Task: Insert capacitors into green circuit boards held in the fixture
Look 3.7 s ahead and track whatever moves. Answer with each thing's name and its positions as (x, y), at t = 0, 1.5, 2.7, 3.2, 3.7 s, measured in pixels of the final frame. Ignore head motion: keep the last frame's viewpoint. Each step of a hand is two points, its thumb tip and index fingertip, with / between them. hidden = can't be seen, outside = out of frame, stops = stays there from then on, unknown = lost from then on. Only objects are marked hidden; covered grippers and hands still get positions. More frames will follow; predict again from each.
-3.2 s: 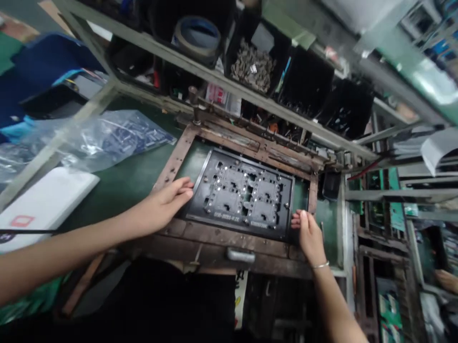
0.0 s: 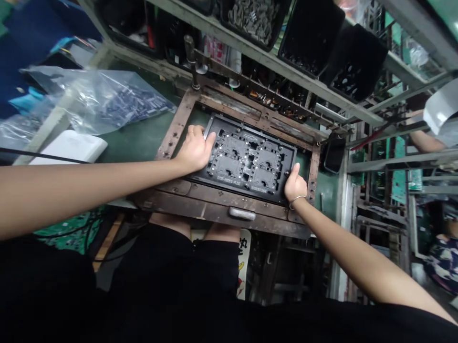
left hand: (213, 134)/(205, 130) (191, 258)/(238, 271) (232, 285)/(236, 284) outside/(212, 331) unknown
right hand: (295, 165)/(282, 178) (161, 283)/(173, 232) (263, 268)/(268, 261) (272, 264)/(272, 254) (303, 238)/(302, 222)

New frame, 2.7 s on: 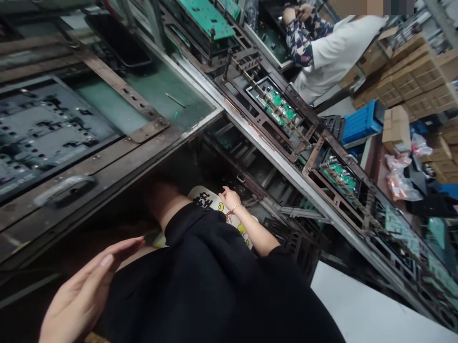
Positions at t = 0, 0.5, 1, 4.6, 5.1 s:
left hand: (116, 252)/(134, 243) (79, 341)/(106, 299) unknown
right hand: (220, 194)/(221, 186) (193, 189)/(190, 184) (43, 151)/(49, 139) outside outside/(35, 42)

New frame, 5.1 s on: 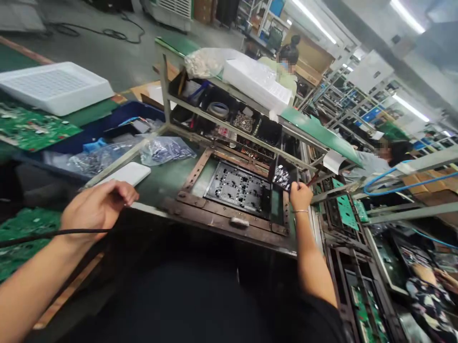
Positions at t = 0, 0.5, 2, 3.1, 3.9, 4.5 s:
black bin of capacitors: (283, 175) (234, 190) (190, 190) stops
white perforated tray: (259, 78) (259, 78) (203, 160) (175, 177) (169, 196) (189, 214)
white perforated tray with tape: (256, 89) (256, 89) (206, 169) (183, 182) (175, 202) (196, 221)
left hand: (117, 183)/(123, 191) (150, 165)/(152, 184) (160, 166)/(179, 161) (113, 193)/(140, 176) (104, 204)/(135, 190) (142, 214)/(167, 197)
right hand: (296, 183)/(293, 189) (249, 186)/(256, 191) (211, 198)/(206, 184) (207, 168)/(213, 155) (227, 168)/(232, 179) (165, 170)/(167, 171)

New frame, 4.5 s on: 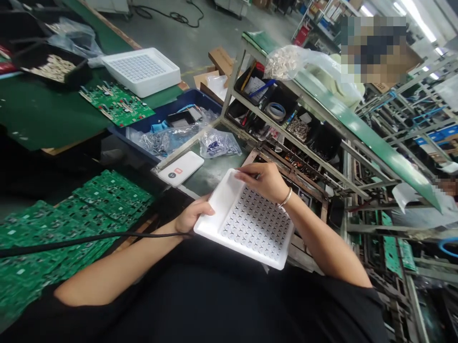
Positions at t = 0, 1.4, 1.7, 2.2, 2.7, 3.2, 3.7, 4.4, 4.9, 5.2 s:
white perforated tray: (247, 219) (256, 167) (284, 166) (313, 189) (329, 229) stops
white perforated tray with tape: (245, 224) hidden (226, 189) (220, 186) (236, 178) (252, 171) (259, 168) (271, 164) (273, 160) (274, 160)
right hand: (237, 174)/(235, 173) (292, 167)/(288, 169) (317, 175)/(311, 177) (335, 206)/(329, 208) (345, 258)/(336, 257) (351, 249)/(348, 245) (287, 189)/(283, 180) (286, 190)/(286, 186) (286, 193)/(284, 189) (286, 187)/(284, 180)

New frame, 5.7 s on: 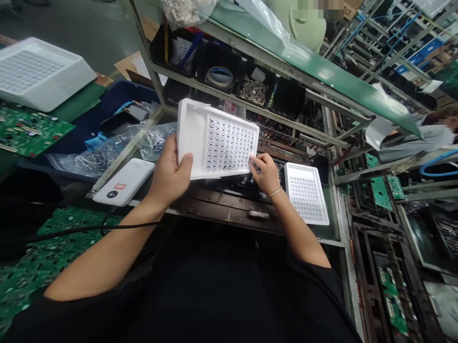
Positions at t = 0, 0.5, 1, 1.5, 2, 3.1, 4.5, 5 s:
white perforated tray with tape: (218, 141) (218, 138) (227, 141) (228, 142) (228, 142) (217, 128) (302, 193) (299, 183)
left hand: (193, 153)/(188, 133) (195, 151)/(188, 130) (203, 153)/(202, 131) (204, 153)/(203, 132) (206, 152)/(203, 130) (187, 140)/(187, 114) (315, 238)/(323, 261) (260, 160)/(274, 153)
right hand: (252, 163)/(248, 159) (258, 165)/(259, 155) (258, 158)/(257, 151) (259, 159)/(257, 154) (258, 159)/(256, 162) (263, 157)/(266, 151) unknown

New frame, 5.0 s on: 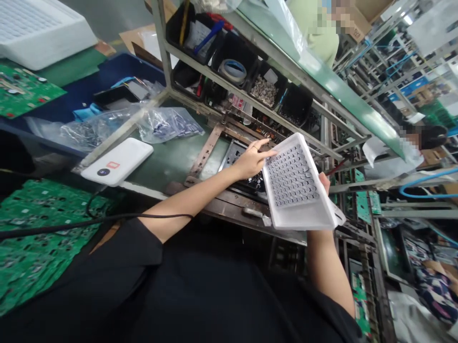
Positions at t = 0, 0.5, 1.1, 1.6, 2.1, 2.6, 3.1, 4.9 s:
white perforated tray with tape: (298, 186) (296, 186) (297, 186) (296, 185) (298, 183) (291, 173) (292, 173) (347, 204)
left hand: (262, 159)/(276, 155) (263, 159)/(269, 156) (263, 160)/(269, 157) (261, 159)/(268, 158) (257, 150)/(265, 147) (248, 146)/(258, 139) (258, 148)/(271, 140) (289, 184)/(291, 179)
right hand: (318, 172)/(289, 171) (316, 172)/(288, 172) (317, 170)/(293, 169) (315, 170)/(292, 168) (315, 170)/(290, 169) (296, 161)/(282, 166) (295, 161)/(281, 166) (369, 200)/(346, 192)

